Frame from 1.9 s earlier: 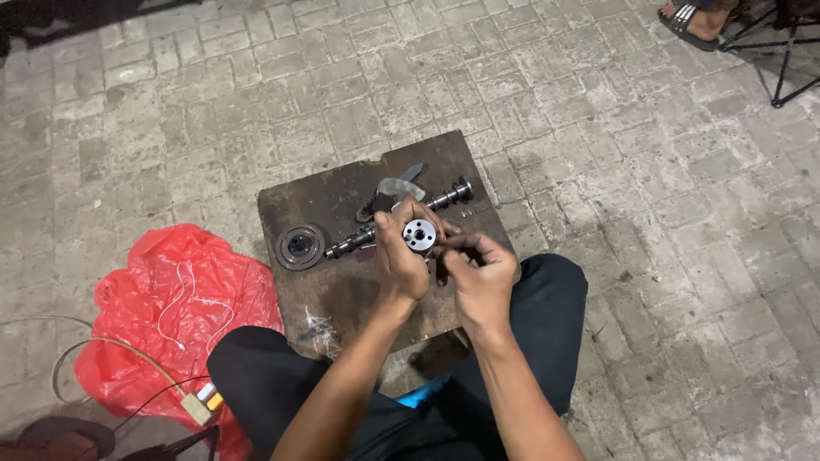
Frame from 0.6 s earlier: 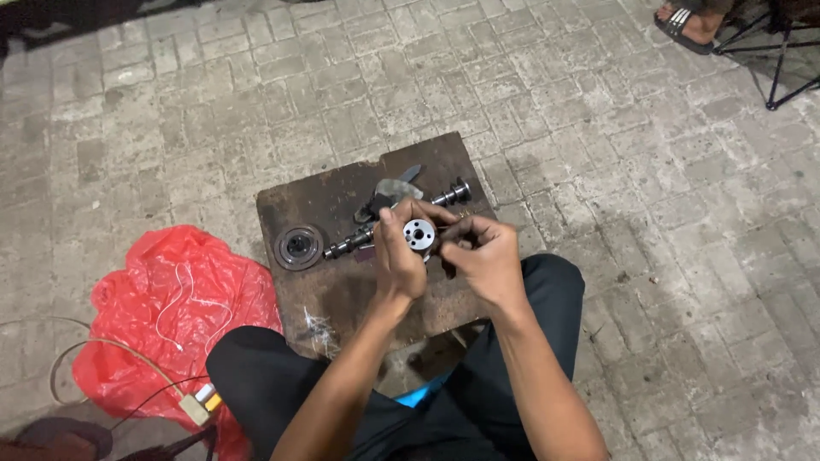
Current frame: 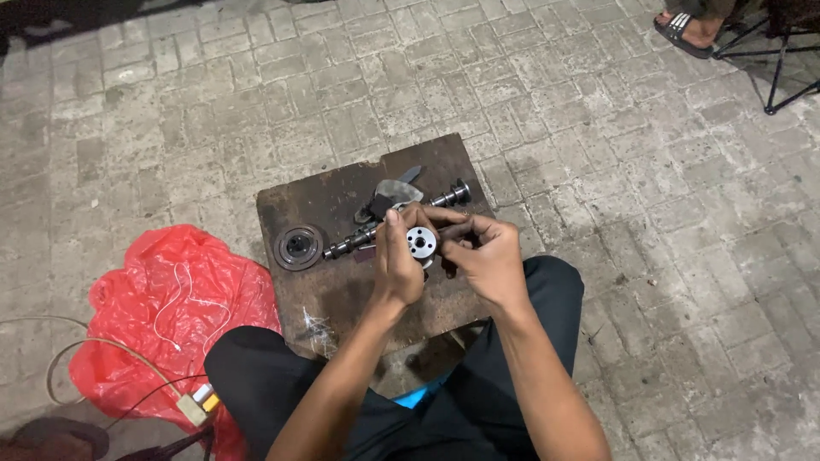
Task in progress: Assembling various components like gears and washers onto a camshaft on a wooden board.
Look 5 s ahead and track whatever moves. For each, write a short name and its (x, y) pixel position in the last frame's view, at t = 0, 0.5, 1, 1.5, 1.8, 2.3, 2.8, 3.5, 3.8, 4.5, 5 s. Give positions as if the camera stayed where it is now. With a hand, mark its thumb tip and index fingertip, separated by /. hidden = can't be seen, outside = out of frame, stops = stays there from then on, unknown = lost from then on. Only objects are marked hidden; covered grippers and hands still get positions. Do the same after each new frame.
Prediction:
steel camshaft with round drilled end flange: (422, 245) (418, 250) (420, 247) (405, 261) (394, 263) (381, 256) (396, 245) (409, 259) (410, 269) (422, 288) (429, 292)
left hand: (386, 205)/(433, 245) (383, 207)/(431, 245) (389, 215)/(429, 247) (404, 233)/(416, 245) (367, 227)/(397, 227) (360, 240)/(384, 230) (388, 235)/(399, 203) (376, 253)/(424, 241) (387, 246)/(432, 259) (401, 252)/(430, 287) (409, 254)/(440, 292)
right hand: (442, 242)/(443, 244) (440, 283)/(444, 280) (436, 272)/(433, 268) (435, 279)/(436, 268) (447, 268)/(435, 264) (420, 278)/(423, 262) (422, 261)/(423, 255) (437, 263)/(435, 253) (424, 265)/(420, 251) (416, 274)/(421, 267) (417, 275)/(428, 272)

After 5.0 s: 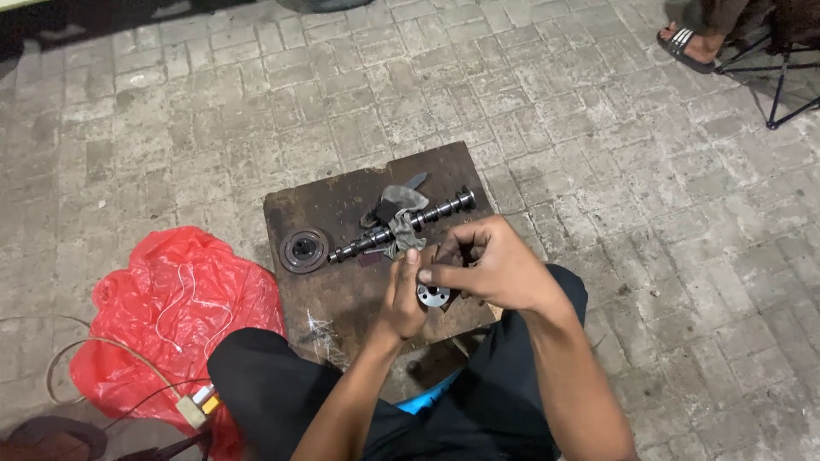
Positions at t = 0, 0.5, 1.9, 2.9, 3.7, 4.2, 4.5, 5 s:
steel camshaft with round drilled end flange: (432, 293) (422, 277) (431, 280) (428, 280) (418, 281) (437, 283) (436, 281) (435, 271)
left hand: (413, 255)/(443, 293) (396, 238)/(440, 278) (422, 248)/(446, 273) (426, 257)/(445, 276) (404, 246)/(422, 277) (420, 251)/(447, 280) (412, 247)/(442, 275) (410, 254)/(447, 259)
right hand: (421, 275)/(431, 273) (457, 264)/(455, 270) (443, 277)/(434, 264) (436, 271)/(436, 266) (414, 290)/(420, 283) (438, 294)/(439, 281) (440, 337)/(437, 334) (439, 280)/(441, 266)

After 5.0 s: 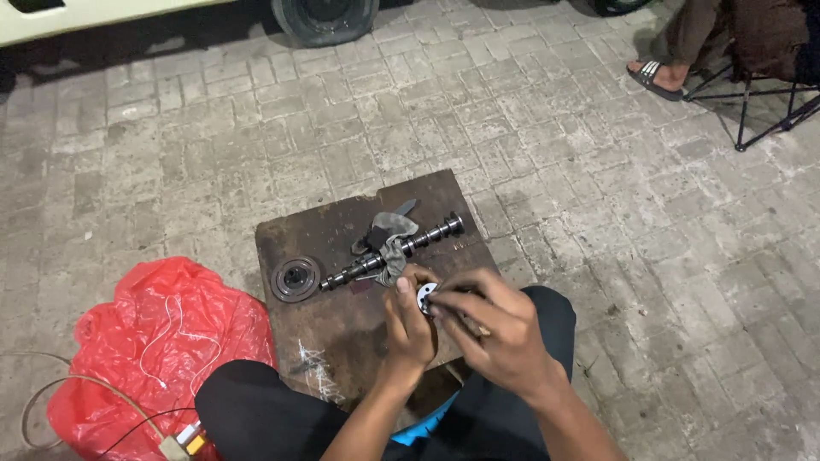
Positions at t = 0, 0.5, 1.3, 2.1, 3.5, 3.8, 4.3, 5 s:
left hand: (403, 283)/(439, 286) (410, 287)/(447, 296) (411, 276)/(448, 290) (413, 270)/(448, 293) (423, 267)/(462, 257) (425, 304)/(442, 277) (442, 315)/(417, 282) (443, 328)/(455, 296)
right hand: (432, 308)/(433, 295) (439, 310)/(438, 300) (457, 299)/(458, 309) (448, 290)/(444, 297) (460, 292)/(459, 289) (458, 276)/(448, 276) (451, 287)/(436, 290) (464, 293)/(451, 288)

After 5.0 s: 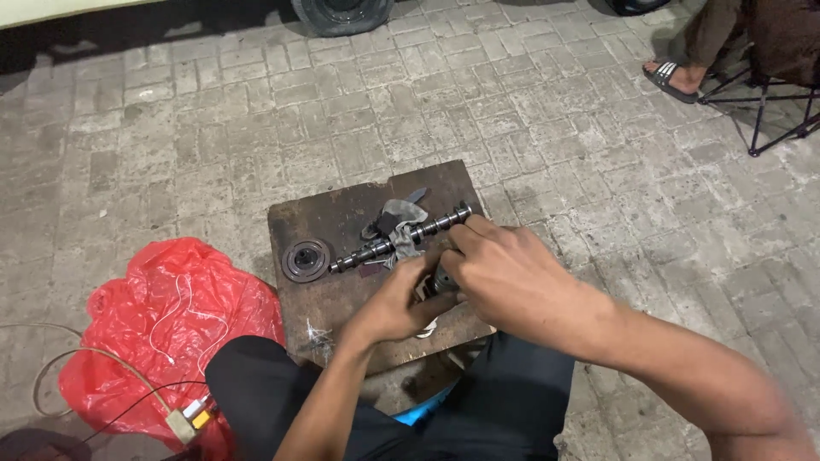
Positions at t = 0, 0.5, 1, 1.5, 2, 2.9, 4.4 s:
steel camshaft with round drilled end flange: (438, 286) (437, 274) (443, 264) (447, 272) (463, 275) (449, 261) (442, 264)
left hand: (454, 305)/(467, 275) (468, 277)/(440, 265) (468, 271)/(467, 252) (474, 286)/(459, 276) (491, 279)/(483, 253) (479, 271)/(472, 248) (483, 269)/(461, 268)
right hand: (476, 271)/(464, 266) (473, 264)/(464, 265) (477, 265)/(468, 264) (483, 266)/(476, 273) (504, 281)/(489, 275) (491, 259)/(473, 246) (471, 264)/(448, 267)

